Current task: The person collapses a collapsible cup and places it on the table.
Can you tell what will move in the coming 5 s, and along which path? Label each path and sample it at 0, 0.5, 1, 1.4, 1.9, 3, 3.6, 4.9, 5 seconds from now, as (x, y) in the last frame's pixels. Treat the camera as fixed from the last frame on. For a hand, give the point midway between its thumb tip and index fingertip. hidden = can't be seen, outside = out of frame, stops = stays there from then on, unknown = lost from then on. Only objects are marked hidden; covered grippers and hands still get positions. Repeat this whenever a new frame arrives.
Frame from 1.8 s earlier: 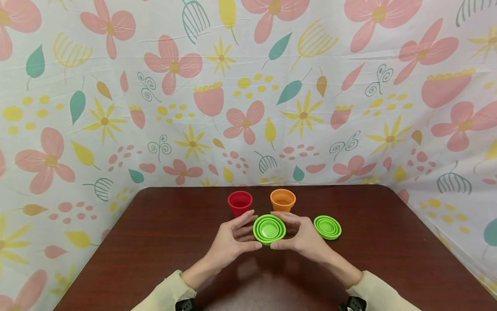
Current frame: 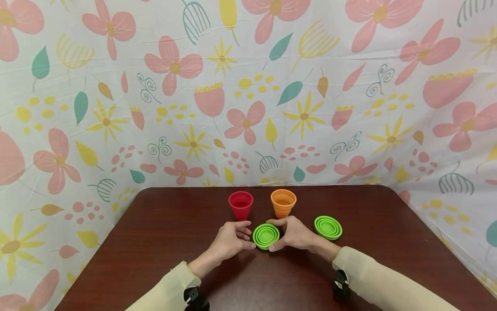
left hand: (262, 235) (262, 235) (263, 236) (264, 236) (271, 245) (267, 247) (240, 214) (243, 200) (243, 200)
right hand: (275, 235) (277, 236) (277, 237) (279, 237) (279, 246) (278, 247) (265, 217) (254, 200) (254, 200)

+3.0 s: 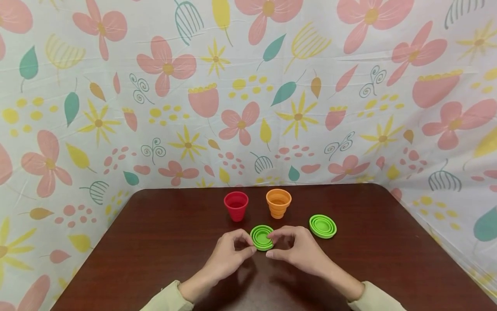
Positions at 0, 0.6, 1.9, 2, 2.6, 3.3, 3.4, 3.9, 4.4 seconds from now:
red collapsible cup: (236, 206) (236, 206) (236, 205) (236, 205) (235, 207) (236, 209) (236, 210) (244, 216) (254, 225)
left hand: (263, 247) (236, 214) (239, 200) (239, 201) (237, 204) (238, 205) (238, 206) (245, 211) (254, 219)
right hand: (274, 246) (260, 218) (249, 201) (249, 201) (248, 203) (249, 205) (250, 205) (257, 212) (268, 220)

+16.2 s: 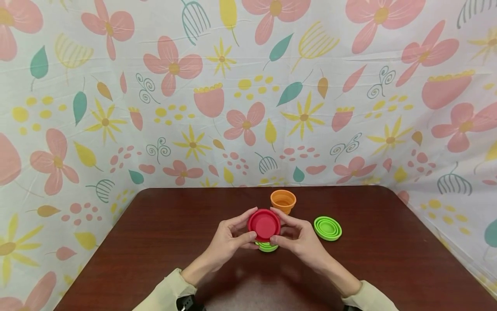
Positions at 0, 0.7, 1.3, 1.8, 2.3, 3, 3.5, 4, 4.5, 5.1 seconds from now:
red collapsible cup: (264, 225) (264, 228) (265, 232) (264, 235) (264, 232) (263, 229) stops

